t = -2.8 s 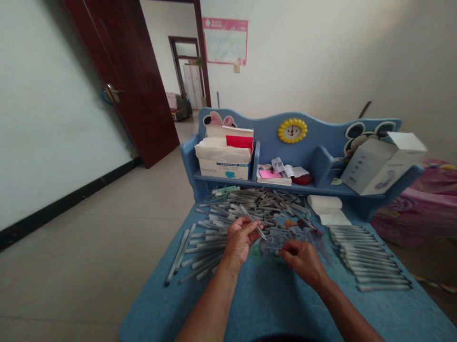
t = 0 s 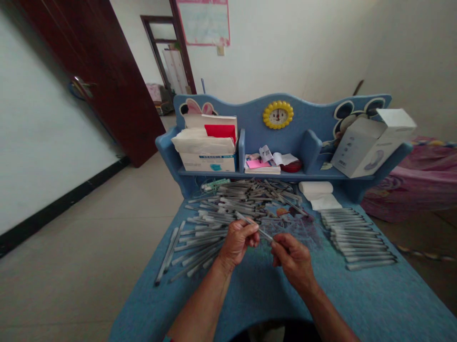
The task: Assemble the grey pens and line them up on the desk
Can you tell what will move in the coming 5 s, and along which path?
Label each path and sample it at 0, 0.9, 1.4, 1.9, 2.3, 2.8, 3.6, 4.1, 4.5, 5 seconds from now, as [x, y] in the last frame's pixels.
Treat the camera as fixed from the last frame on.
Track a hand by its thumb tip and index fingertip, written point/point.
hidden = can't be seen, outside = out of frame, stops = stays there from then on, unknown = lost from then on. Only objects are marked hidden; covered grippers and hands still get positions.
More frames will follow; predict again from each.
grey pen: [257, 229] [265, 246] [308, 253] [346, 259] [373, 263] [368, 264] stops
left hand: [258, 227]/[255, 232] [268, 236]/[258, 243] [266, 227]/[263, 239] [231, 210]/[231, 217] [238, 216]/[236, 222] [245, 222]/[244, 227] [242, 221]/[242, 227] [242, 223]/[244, 227] [245, 225]/[246, 228] [260, 233]/[261, 236]
right hand: [273, 245]/[272, 247] [268, 263]/[257, 257] [348, 240]/[338, 233] unknown

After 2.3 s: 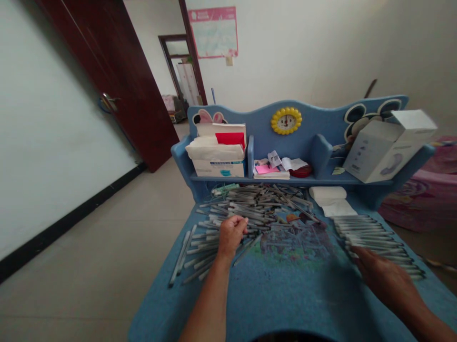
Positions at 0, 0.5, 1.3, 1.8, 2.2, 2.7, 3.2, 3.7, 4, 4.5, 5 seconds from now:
grey pen: hidden hidden hidden hidden hidden hidden hidden hidden [279, 223] [286, 229] [284, 233]
left hand: [248, 220]/[247, 227] [255, 226]/[255, 232] [252, 226]/[253, 231] [253, 228]/[255, 231] [255, 229]/[257, 232] [271, 238]/[272, 241] [260, 230]/[261, 231] [255, 227]/[256, 227] [256, 225]/[256, 223] [261, 228]/[260, 224] [259, 224]/[258, 223]
right hand: [360, 259]/[350, 251] [309, 254]/[303, 253] [276, 243]/[275, 247] [283, 214]/[281, 213] [283, 215]/[283, 216] [275, 240]/[272, 241] [278, 209]/[275, 208] [283, 208]/[279, 210] [288, 228]/[287, 233] [295, 237]/[292, 241] [290, 248]/[290, 251]

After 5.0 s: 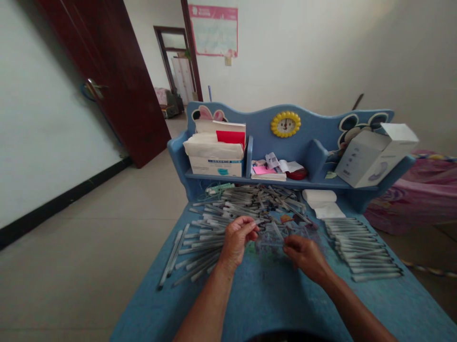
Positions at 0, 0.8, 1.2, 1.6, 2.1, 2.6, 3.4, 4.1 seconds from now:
grey pen: [279, 234] [292, 222] [292, 224] [298, 229] [300, 236] [286, 246] [276, 239] [268, 233]
left hand: [256, 224]/[254, 224] [271, 233]/[269, 232] [286, 249]/[287, 252] [292, 253]/[292, 259] [289, 254]/[291, 260] [284, 259]/[283, 265] [289, 246]/[291, 250] [271, 231]/[274, 235]
right hand: [285, 249]/[285, 252] [286, 226]/[286, 224] [287, 231]/[286, 235] [294, 236]/[290, 242] [291, 244]/[292, 248] [286, 251]/[287, 257] [285, 251]/[281, 256] [284, 222]/[281, 222]

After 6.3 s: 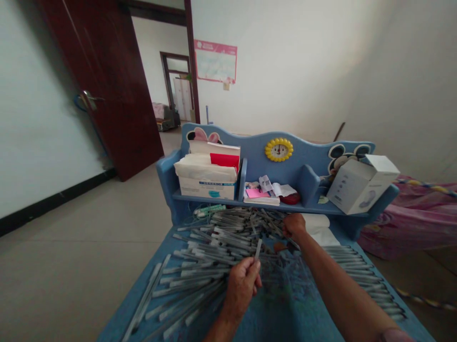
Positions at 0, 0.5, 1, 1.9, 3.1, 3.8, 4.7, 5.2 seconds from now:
grey pen: [256, 260] [258, 260] [267, 266] [278, 270] [287, 278] [287, 280] [293, 293] [292, 293]
thin pen refill: hidden hidden [285, 229] [296, 239] [302, 269] hidden hidden hidden
left hand: [260, 261]/[262, 274] [261, 264]/[262, 278] [269, 272]/[270, 285] [277, 282]/[277, 296] [284, 293]/[289, 294] [284, 293]/[289, 300] [286, 305]/[286, 321] [286, 304]/[287, 318]

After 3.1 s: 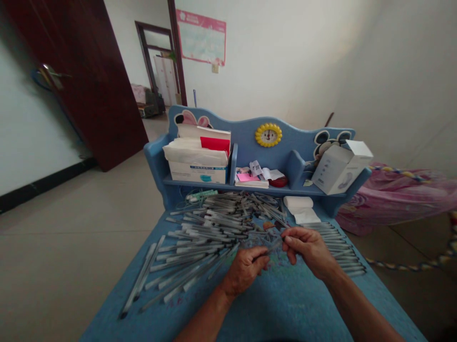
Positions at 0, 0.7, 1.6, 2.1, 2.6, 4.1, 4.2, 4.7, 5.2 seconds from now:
grey pen: [271, 247] [271, 249] [276, 259] [275, 259] [276, 258] [276, 264] [276, 264] [279, 252] [279, 264]
left hand: [268, 259]/[273, 261] [268, 260]/[272, 265] [270, 269]/[270, 280] [270, 268]/[270, 278] [269, 268]/[269, 279] [266, 271]/[266, 270] [265, 270]/[265, 272] [267, 256]/[269, 257] [277, 269]/[279, 270]
right hand: [286, 239]/[283, 239] [284, 241]/[282, 242] [286, 253]/[291, 266] [287, 250]/[294, 265] [287, 255]/[289, 262] [285, 253]/[292, 273] [285, 255]/[292, 274] [298, 242]/[301, 259] [288, 269]/[286, 272]

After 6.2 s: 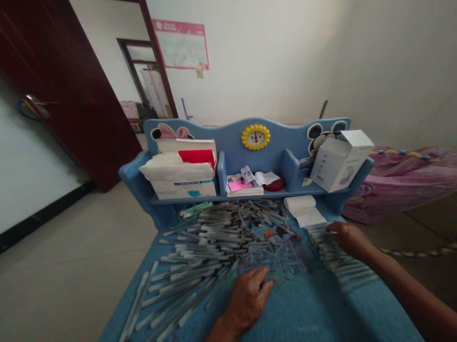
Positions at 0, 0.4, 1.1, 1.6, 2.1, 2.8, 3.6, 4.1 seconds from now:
grey pen: hidden hidden hidden [281, 222] [271, 256] [257, 258] [243, 256] [242, 255]
left hand: [270, 283]/[273, 277] [264, 278]/[268, 271] [262, 277]/[265, 274] [261, 276]/[264, 274] [260, 273]/[265, 260] [253, 269]/[258, 269] [245, 258]/[250, 260] [244, 258]/[248, 262]
right hand: [335, 234]/[325, 232] [283, 233]/[281, 236] [286, 213]/[288, 210] [285, 222]/[287, 224] [287, 270]/[290, 277] [265, 232]/[268, 242] [257, 227]/[259, 226] [262, 224]/[263, 225]

